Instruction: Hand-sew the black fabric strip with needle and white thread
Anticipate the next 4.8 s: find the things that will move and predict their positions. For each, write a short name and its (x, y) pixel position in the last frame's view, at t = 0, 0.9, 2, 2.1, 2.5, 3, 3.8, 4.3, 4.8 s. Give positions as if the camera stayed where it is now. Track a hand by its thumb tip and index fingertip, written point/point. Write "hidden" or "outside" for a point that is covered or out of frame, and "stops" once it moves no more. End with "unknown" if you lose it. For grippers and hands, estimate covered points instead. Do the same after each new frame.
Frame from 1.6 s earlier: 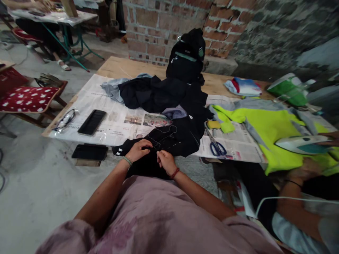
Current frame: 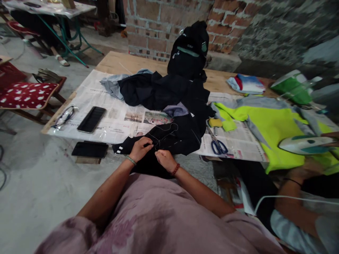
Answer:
needle with white thread: (156, 150) (156, 150) (157, 152) (156, 150) (156, 151) (160, 152) (155, 136) (157, 131) (153, 132)
right hand: (155, 152)/(159, 159) (156, 154)/(160, 160) (156, 154)/(160, 161) (156, 153)/(160, 160) (156, 154)/(160, 160) (160, 155)/(164, 162) (157, 135)/(156, 137) (157, 129)/(157, 130) (153, 133)/(152, 133)

